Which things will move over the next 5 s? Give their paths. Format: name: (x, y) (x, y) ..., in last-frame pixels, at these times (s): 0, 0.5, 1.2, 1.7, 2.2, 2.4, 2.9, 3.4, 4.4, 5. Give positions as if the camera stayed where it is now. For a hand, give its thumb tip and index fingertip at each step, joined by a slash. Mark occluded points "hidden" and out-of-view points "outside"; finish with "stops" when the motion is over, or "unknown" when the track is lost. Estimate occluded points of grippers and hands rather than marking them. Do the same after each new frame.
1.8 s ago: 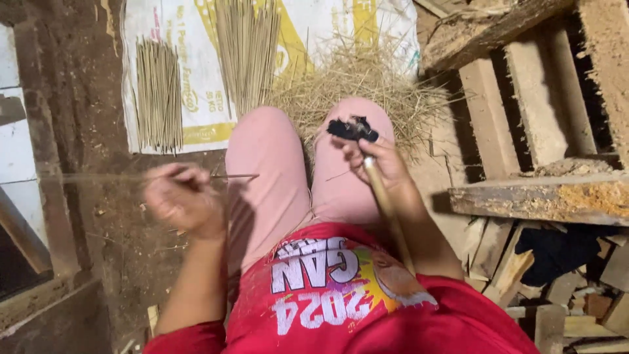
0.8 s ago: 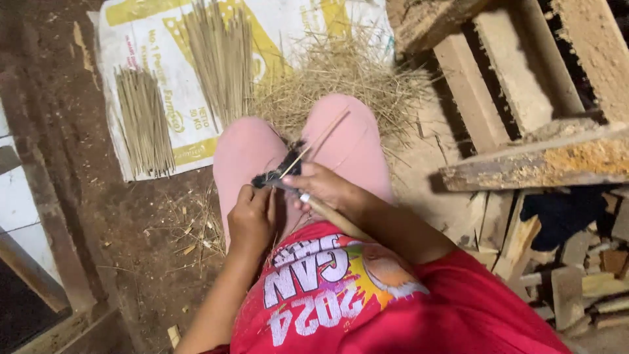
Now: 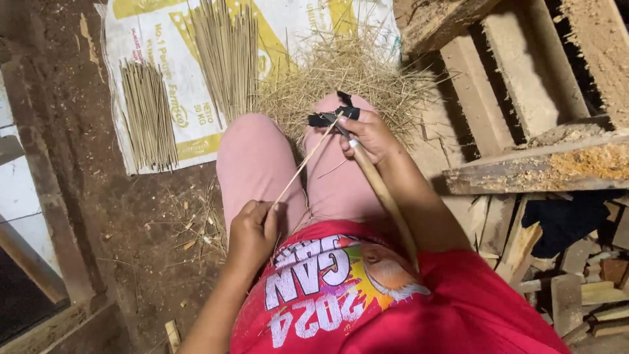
knife with long wooden handle: (376, 183) (366, 192) (354, 211) (378, 180) (384, 180) (366, 202) (345, 226) (344, 220) (372, 190) (362, 194)
thin bamboo stick: (297, 173) (297, 174) (301, 171) (297, 173) (301, 173) (303, 172) (302, 183) (283, 189) (290, 165) (281, 169)
left hand: (277, 209)/(279, 210) (278, 208)/(280, 210) (280, 208)/(289, 203) (277, 213)/(287, 202) (277, 216)/(289, 204) (280, 216)/(293, 204) (281, 213)/(297, 208) (282, 200)/(288, 198) (263, 217)/(266, 213) (242, 235)/(247, 231)
right hand: (339, 118)/(339, 119) (318, 144)/(320, 137) (303, 167)/(308, 168) (351, 110)/(351, 108) (339, 116)/(336, 94) (316, 139)/(313, 134) (301, 198)/(297, 193) (296, 184)/(297, 183) (320, 123)/(322, 115) (318, 140)/(314, 137)

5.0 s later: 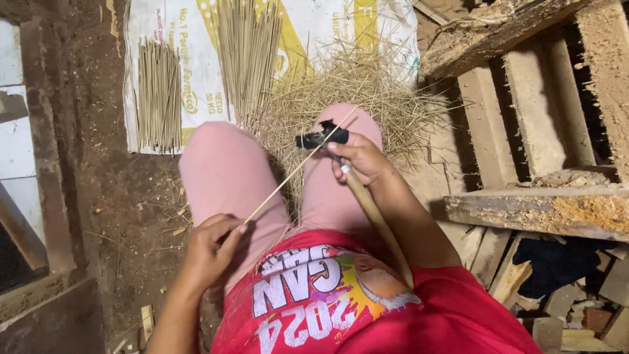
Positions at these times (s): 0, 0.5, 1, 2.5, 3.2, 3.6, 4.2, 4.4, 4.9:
knife with long wooden handle: (368, 205) (400, 153) (282, 146) (338, 149) (386, 155) (392, 150) (365, 172) (380, 179) (322, 104)
thin bamboo stick: (295, 171) (167, 184) (164, 155) (152, 87) stops
thin bamboo stick: hidden hidden hidden (296, 97) (270, 110) (254, 118) (219, 154) (229, 149) (57, 108)
pile of bamboo shavings: (356, 90) (356, 90) (356, 90) (356, 90) (352, 97) (364, 108) (381, 117) (390, 122) (377, 101)
left hand: (242, 230)/(247, 226) (146, 238)/(147, 228) (170, 176)/(168, 174) (328, 157)/(329, 140) (273, 111)/(281, 96) (255, 118)/(258, 114) (224, 157)/(227, 153) (216, 138)/(220, 135) (148, 137)/(150, 132)
right hand: (331, 145)/(327, 141) (396, 64)/(372, 61) (229, 96)/(230, 96) (293, 120)/(298, 122) (345, 111)/(353, 112) (365, 108)/(373, 106) (348, 123)/(355, 124) (381, 135)/(387, 136) (278, 7)/(276, 5)

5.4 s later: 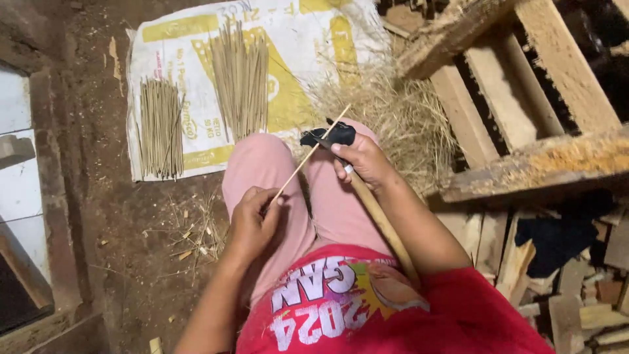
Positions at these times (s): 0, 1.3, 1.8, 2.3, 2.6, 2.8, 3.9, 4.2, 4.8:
knife with long wooden handle: (371, 205) (353, 212) (350, 212) (347, 206) (409, 168) (362, 195) (345, 203) (392, 174) (375, 186)
thin bamboo stick: (303, 163) (320, 156) (326, 155) (317, 148) (312, 158) (312, 152) (310, 154) (307, 159) (297, 163)
left hand: (277, 201)/(282, 195) (300, 192)/(307, 192) (301, 189)/(302, 190) (297, 178)/(294, 179) (289, 185)/(285, 185) (292, 179)/(289, 179) (293, 178)/(291, 179) (279, 186)/(278, 188) (281, 188)/(277, 183)
right hand: (332, 148)/(328, 144) (318, 175)/(315, 170) (319, 173)/(316, 170) (312, 166)/(310, 164) (385, 96)/(384, 93) (334, 130)/(331, 134) (305, 158)/(310, 156) (364, 112)/(363, 110) (333, 142)/(331, 138)

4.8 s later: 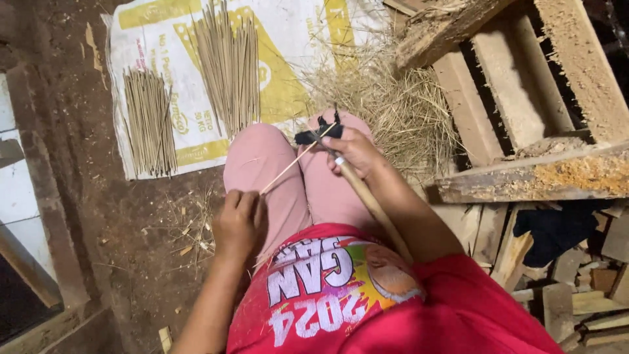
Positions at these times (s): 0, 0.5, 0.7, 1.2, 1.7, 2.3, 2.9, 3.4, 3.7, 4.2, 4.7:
knife with long wooden handle: (366, 195) (387, 189) (377, 201) (372, 194) (338, 211) (375, 197) (341, 213) (380, 188) (367, 191) (377, 180) (354, 201)
thin bamboo stick: (283, 173) (170, 173) (187, 154) (281, 160) (303, 158) (299, 166) (301, 165) (300, 171) (293, 172) (299, 153) (289, 170)
left hand: (267, 201)/(262, 196) (191, 182)/(210, 189) (217, 172)/(228, 176) (210, 201)/(218, 182) (281, 193)/(280, 190) (277, 201)/(278, 199) (280, 202)/(283, 196) (276, 207)/(282, 203) (266, 211)/(274, 209) (260, 222)/(272, 215) (262, 224)/(278, 213)
right hand: (320, 149)/(318, 144) (358, 123)/(354, 116) (347, 144)/(340, 135) (335, 132)/(337, 127) (300, 171)/(299, 167) (334, 132)/(337, 131) (304, 170)/(302, 164) (345, 120)/(342, 113) (317, 142)/(317, 135) (332, 122)/(332, 121) (320, 143)/(319, 147)

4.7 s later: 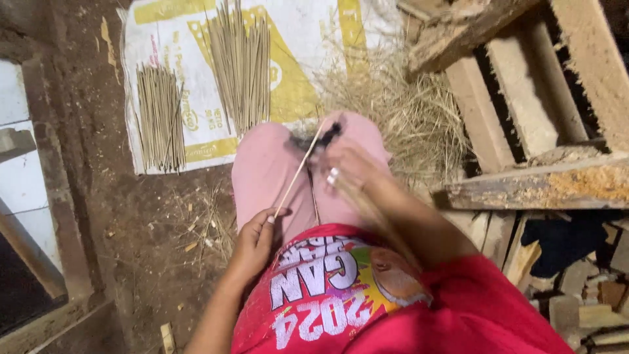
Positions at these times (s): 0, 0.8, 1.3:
knife with long wooden handle: (362, 205) (358, 211) (345, 232)
thin bamboo stick: (299, 171) (288, 189) (288, 206)
left hand: (270, 223)/(286, 213) (279, 213)/(281, 215) (284, 219)/(290, 222)
right hand: (330, 145)/(329, 149) (313, 160)/(308, 155) (298, 188)/(302, 185)

